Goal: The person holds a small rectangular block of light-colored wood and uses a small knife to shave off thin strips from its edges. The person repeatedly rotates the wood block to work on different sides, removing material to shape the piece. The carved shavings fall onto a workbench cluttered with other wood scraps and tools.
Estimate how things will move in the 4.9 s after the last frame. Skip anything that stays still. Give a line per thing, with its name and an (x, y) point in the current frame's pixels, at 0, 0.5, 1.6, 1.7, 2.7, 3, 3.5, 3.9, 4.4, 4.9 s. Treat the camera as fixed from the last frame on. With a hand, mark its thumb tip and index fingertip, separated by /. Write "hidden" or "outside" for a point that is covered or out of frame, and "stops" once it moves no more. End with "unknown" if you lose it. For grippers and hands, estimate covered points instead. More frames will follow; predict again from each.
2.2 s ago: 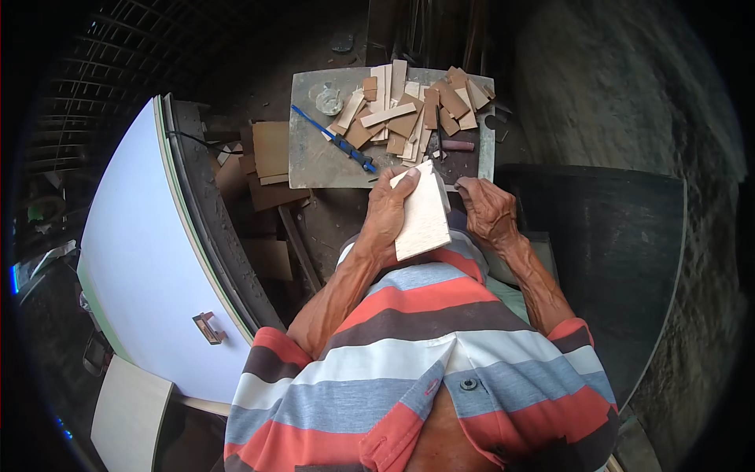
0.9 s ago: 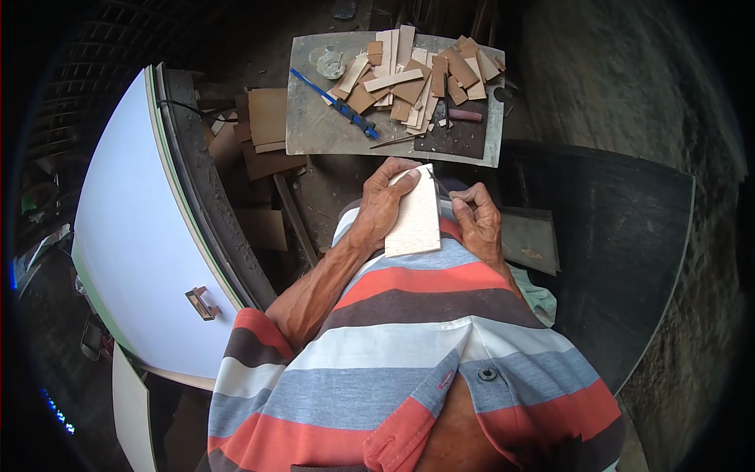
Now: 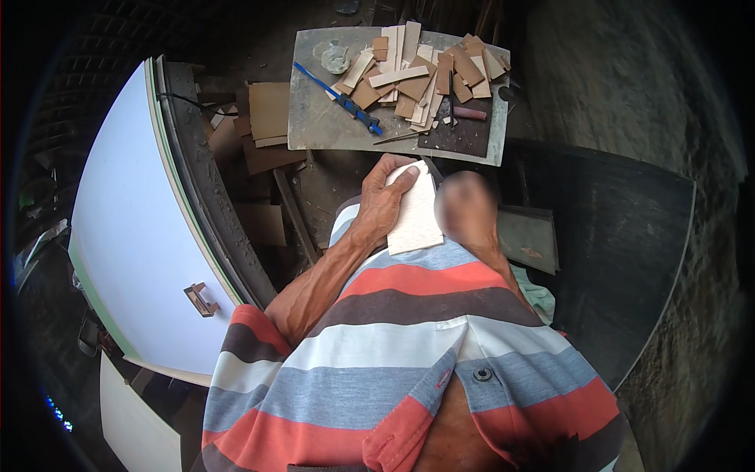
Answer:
small carving knife: (444, 186) (446, 192) (448, 190) (448, 190) (448, 189) (444, 181) (447, 183) (452, 191) (464, 170) (452, 185)
right hand: (448, 186)/(449, 190) (454, 196)/(454, 200) (460, 195)/(460, 200) (457, 195)/(458, 201) (454, 193)/(457, 196) (452, 185)/(456, 191) (461, 189)/(459, 192) (455, 195)/(458, 198) (470, 180)/(468, 191) (459, 192)/(461, 194)

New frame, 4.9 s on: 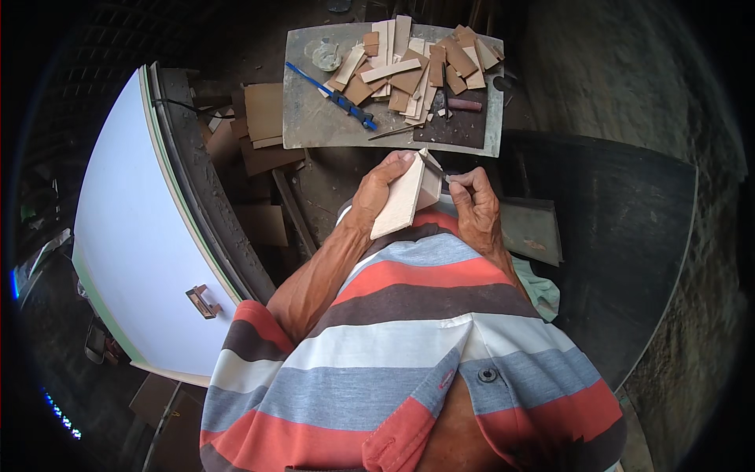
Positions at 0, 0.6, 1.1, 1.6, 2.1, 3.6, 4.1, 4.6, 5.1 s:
light wooden block assembly: (407, 195) (413, 203) (406, 196) (408, 193) (413, 202) (420, 193) (414, 176) (403, 183) (412, 197)
small carving knife: (446, 177) (466, 166) (458, 166) (448, 173) (445, 175) (467, 152) (457, 158) (440, 158) (438, 163)
left hand: (411, 156)/(418, 161) (419, 160)/(426, 161) (406, 157)/(417, 161) (407, 152)/(420, 157) (415, 157)/(424, 162) (419, 149)/(425, 151) (404, 140)/(418, 139) (397, 143)/(413, 143) (412, 153)/(418, 159)
right hand: (454, 184)/(456, 185) (472, 171)/(463, 181) (460, 176)/(459, 174) (452, 180)/(455, 175) (449, 178)/(452, 181) (465, 160)/(467, 169) (473, 155)/(469, 152) (447, 163)/(448, 163) (447, 169)/(449, 172)

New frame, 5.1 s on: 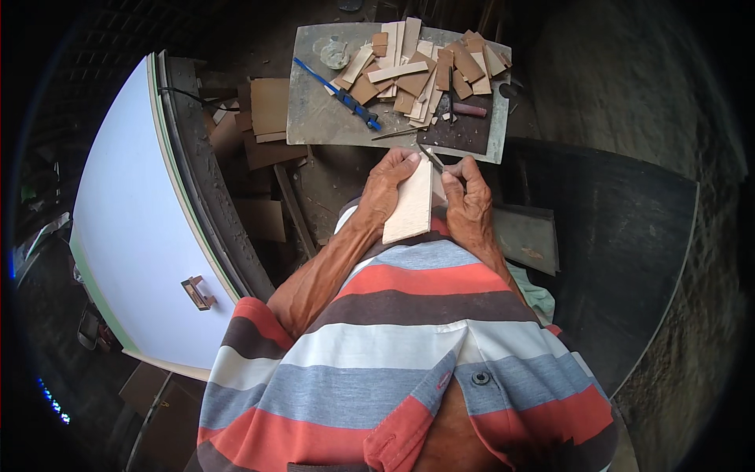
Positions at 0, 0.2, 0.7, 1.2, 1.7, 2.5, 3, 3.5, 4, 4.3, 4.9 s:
light wooden block assembly: (412, 201) (408, 191) (405, 189) (414, 185) (415, 138) (400, 124) (397, 116) (395, 113) (402, 123) (407, 124) (411, 127)
small carving knife: (440, 168) (459, 162) (442, 167) (461, 150) (466, 149) (457, 160) (449, 153) (458, 151) stops
left hand: (415, 157)/(420, 163) (404, 151)/(415, 155) (407, 150)/(419, 154) (409, 148)/(403, 132) (368, 119)/(392, 104) (386, 115)/(395, 105) (381, 103)/(395, 100) (375, 100)/(393, 100) (378, 108)/(402, 107) (383, 111)/(408, 110) (383, 109)/(412, 113)
right hand: (448, 174)/(450, 177) (466, 168)/(462, 172) (450, 173)/(448, 170) (469, 153)/(462, 150) (446, 156)/(452, 144) (468, 164)/(451, 164) (454, 155)/(441, 160) (462, 155)/(454, 151) (457, 163)/(456, 163) (455, 162)/(453, 161) (460, 152)/(452, 164)

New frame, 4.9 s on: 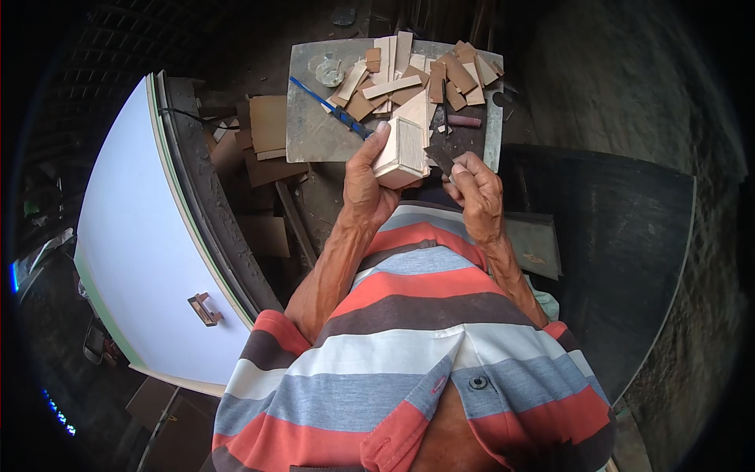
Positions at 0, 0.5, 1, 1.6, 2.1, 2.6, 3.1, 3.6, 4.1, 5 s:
light wooden block assembly: (405, 143) (408, 148) (409, 154) (416, 155) (414, 154) (416, 157) (418, 154) (403, 141) (408, 143) (403, 137)
small carving knife: (448, 168) (440, 166) (437, 174) (445, 172) (444, 180) (437, 179) (442, 181) (450, 180) (447, 178) (449, 173)
left hand: (376, 126)/(405, 129) (382, 129)/(411, 130) (381, 136)/(406, 133) (389, 136)/(417, 136) (385, 133)/(411, 131) (386, 137)/(414, 136) (387, 132)/(415, 130) (380, 122)/(405, 121) (382, 125)/(410, 124) (376, 119)/(405, 118)
right hand: (453, 165)/(447, 177) (443, 160)/(444, 178) (440, 172)/(440, 193) (448, 171)/(445, 190) (445, 178)/(447, 206) (442, 176)/(439, 201) (450, 177)/(447, 202) (449, 180)/(453, 178) (448, 178)/(460, 191) (453, 174)/(457, 178)

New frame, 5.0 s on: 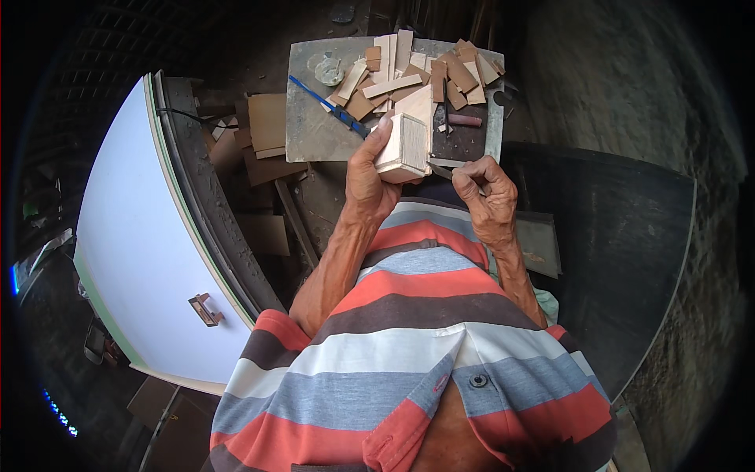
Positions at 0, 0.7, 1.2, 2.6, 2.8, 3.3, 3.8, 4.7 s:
light wooden block assembly: (405, 138) (409, 133) (415, 141) (407, 127) (417, 125) (408, 154) (415, 165) (402, 201)
small carving knife: (451, 175) (460, 159) (444, 160) (440, 162) (476, 117) (445, 128) (442, 131) (425, 157)
left hand: (378, 119)/(407, 118) (383, 116)/(410, 115) (389, 121)/(415, 122) (384, 114)/(405, 103) (416, 125)/(393, 92) (401, 123)/(410, 119) (407, 135)/(403, 120) (402, 160)/(408, 152)
right hand: (455, 176)/(459, 179) (465, 156)/(457, 169) (446, 154)/(448, 173) (449, 142)/(446, 163) (473, 115)/(466, 119) (432, 131)/(428, 131) (440, 136)/(432, 144) (436, 170)/(429, 154)

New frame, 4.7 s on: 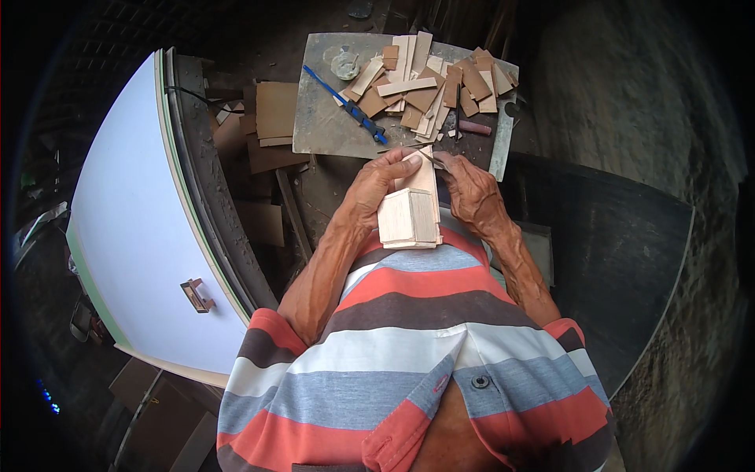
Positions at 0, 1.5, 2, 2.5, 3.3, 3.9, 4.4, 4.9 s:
light wooden block assembly: (412, 203) (416, 211) (418, 209) (421, 211) (422, 210) (422, 209) (423, 216) (426, 216)
small carving knife: (438, 162) (442, 167) (438, 171) (449, 173) (449, 173) (458, 172) stops
left hand: (415, 162)/(421, 155) (419, 169)/(424, 169) (421, 166)/(422, 168) (425, 168)/(427, 169) (428, 168)/(431, 169) (431, 167)/(431, 172) (432, 174)/(434, 172) (436, 176)/(439, 174)
right hand: (447, 175)/(442, 159) (445, 179)/(448, 178) (446, 180)/(446, 173) (457, 183)/(453, 169) (455, 184)/(454, 171) (455, 179)/(456, 181) (460, 186)/(458, 176) (456, 185)/(458, 182)

